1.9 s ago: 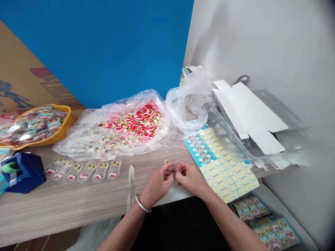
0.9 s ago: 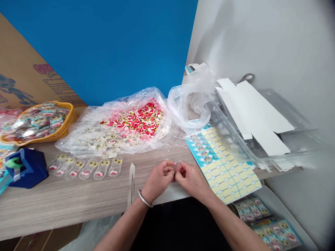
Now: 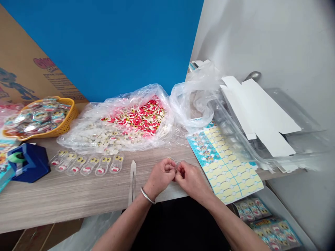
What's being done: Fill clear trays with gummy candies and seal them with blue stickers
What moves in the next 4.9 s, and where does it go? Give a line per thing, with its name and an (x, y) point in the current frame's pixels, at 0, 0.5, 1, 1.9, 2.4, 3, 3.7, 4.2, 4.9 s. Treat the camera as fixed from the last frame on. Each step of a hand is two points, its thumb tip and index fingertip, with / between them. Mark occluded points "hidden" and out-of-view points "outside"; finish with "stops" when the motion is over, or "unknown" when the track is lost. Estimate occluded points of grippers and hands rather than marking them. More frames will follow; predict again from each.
clear candy tray: (168, 163) (168, 163) (168, 163) (168, 163) (168, 163) (165, 164) (166, 164) (130, 163) (130, 162)
clear candy tray: (176, 168) (174, 166) (215, 125) (187, 165) hidden hidden hidden hidden (184, 164)
clear tray lid: (175, 168) (173, 166) (162, 160) (161, 170) (162, 169) (167, 166) (168, 165) (131, 163) hidden
left hand: (175, 173)/(176, 168) (172, 169)/(173, 165) (163, 161)/(162, 159) (164, 171)/(162, 166) (162, 164)/(160, 161) (169, 174)/(166, 162) (168, 172)/(167, 163) (134, 166)/(129, 163) (160, 164)/(157, 158)
right hand: (179, 173)/(178, 175) (176, 172)/(177, 174) (212, 122)/(211, 124) (188, 163)/(186, 162) (171, 172)/(162, 167) (174, 162)/(171, 159) (175, 160)/(171, 161) (138, 159)/(134, 158) (185, 161)/(181, 159)

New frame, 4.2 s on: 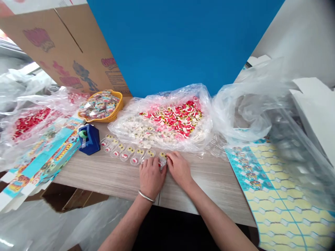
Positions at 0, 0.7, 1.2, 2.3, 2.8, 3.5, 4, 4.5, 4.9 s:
clear candy tray: hidden (223, 180) (210, 161) (189, 142) (187, 142) stops
left hand: (164, 165)/(160, 160) (195, 171)/(190, 163) (210, 157)/(210, 156) (189, 135)/(190, 135) (178, 131)/(189, 130) (185, 133)/(187, 132) (186, 133)/(187, 133) (182, 132)/(186, 131) (186, 134)/(186, 132)
right hand: (169, 159)/(165, 157) (224, 177)/(218, 172) (211, 171)/(206, 169) (189, 120)/(186, 120) (192, 122)/(190, 122) (190, 118)/(188, 119) (188, 119)/(187, 118) (193, 124)/(191, 121) (189, 137)/(186, 138)

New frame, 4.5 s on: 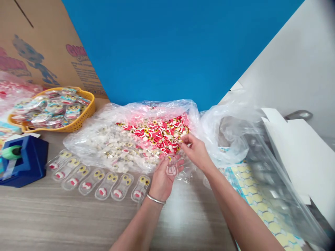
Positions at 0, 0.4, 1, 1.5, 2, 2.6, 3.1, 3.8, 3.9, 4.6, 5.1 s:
clear candy tray: (172, 166) (172, 169) (169, 165) (176, 169) (198, 191) (204, 194) (211, 210) (165, 197) (161, 193) (154, 185) (154, 185)
clear candy tray: hidden hidden hidden hidden hidden hidden hidden hidden hidden (213, 183) (178, 172)
left hand: (170, 157)/(174, 154) (175, 160)/(174, 156) (166, 155)/(170, 153) (177, 162)/(183, 158) (205, 185)/(208, 181) (206, 183)/(210, 182) (227, 218)/(222, 201) (169, 221)/(167, 202) (166, 222)/(167, 207) (194, 223)/(192, 207) (181, 168)/(180, 162)
right hand: (182, 145)/(179, 141) (177, 162)/(174, 162) (181, 146)/(178, 146) (183, 179)/(178, 178) (244, 159)/(237, 155) (254, 156)/(249, 155) (223, 202)/(219, 200) (172, 193)/(170, 185) (170, 190)/(167, 182) (218, 194)/(214, 194) (198, 167)/(192, 165)

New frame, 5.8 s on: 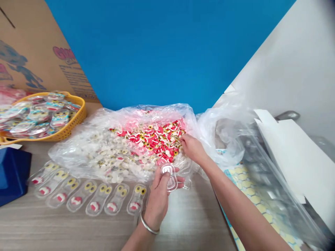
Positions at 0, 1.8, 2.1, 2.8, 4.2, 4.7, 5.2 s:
clear candy tray: (169, 177) (166, 177) (169, 176) (178, 177) hidden (174, 176) (187, 183)
left hand: (169, 170)/(170, 165) (169, 168)/(166, 163) (166, 169)/(168, 163) (176, 172)/(176, 165) unknown
right hand: (182, 142)/(179, 142) (175, 153)/(174, 155) (180, 171)/(175, 170) (208, 162)/(201, 160) (214, 121)/(216, 121) (213, 121)/(215, 121) (223, 169)/(221, 167)

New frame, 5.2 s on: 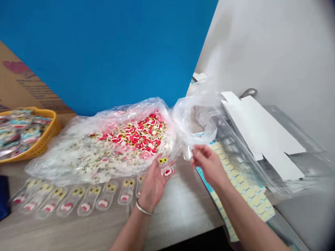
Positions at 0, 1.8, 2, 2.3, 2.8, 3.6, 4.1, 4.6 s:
clear candy tray: (165, 166) hidden hidden outside stops
clear candy tray: hidden hidden (203, 161) (202, 169) (157, 164) (153, 166) (150, 165) (148, 165)
right hand: (193, 147)/(193, 146) (207, 179)/(204, 179) (205, 162)/(206, 159) (202, 171)/(201, 172) (167, 139)/(162, 138) (153, 155)/(152, 157) (151, 144)/(150, 146) (152, 164)/(149, 167)

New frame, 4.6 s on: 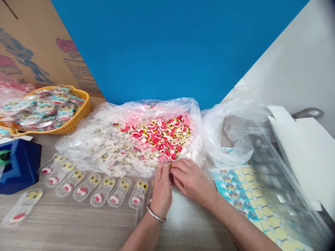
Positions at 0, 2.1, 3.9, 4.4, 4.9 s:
clear candy tray: (169, 173) (199, 198) (201, 200) (192, 197) (201, 235)
clear tray lid: hidden hidden hidden (240, 129) (201, 232)
left hand: (168, 165)/(170, 162) (202, 186)/(204, 182) (208, 189)/(202, 190) (189, 183)/(195, 182) (205, 220)/(213, 214)
right hand: (174, 174)/(170, 175) (203, 191)/(199, 189) (225, 123)/(222, 119) (240, 137)/(243, 131) (205, 220)/(196, 202)

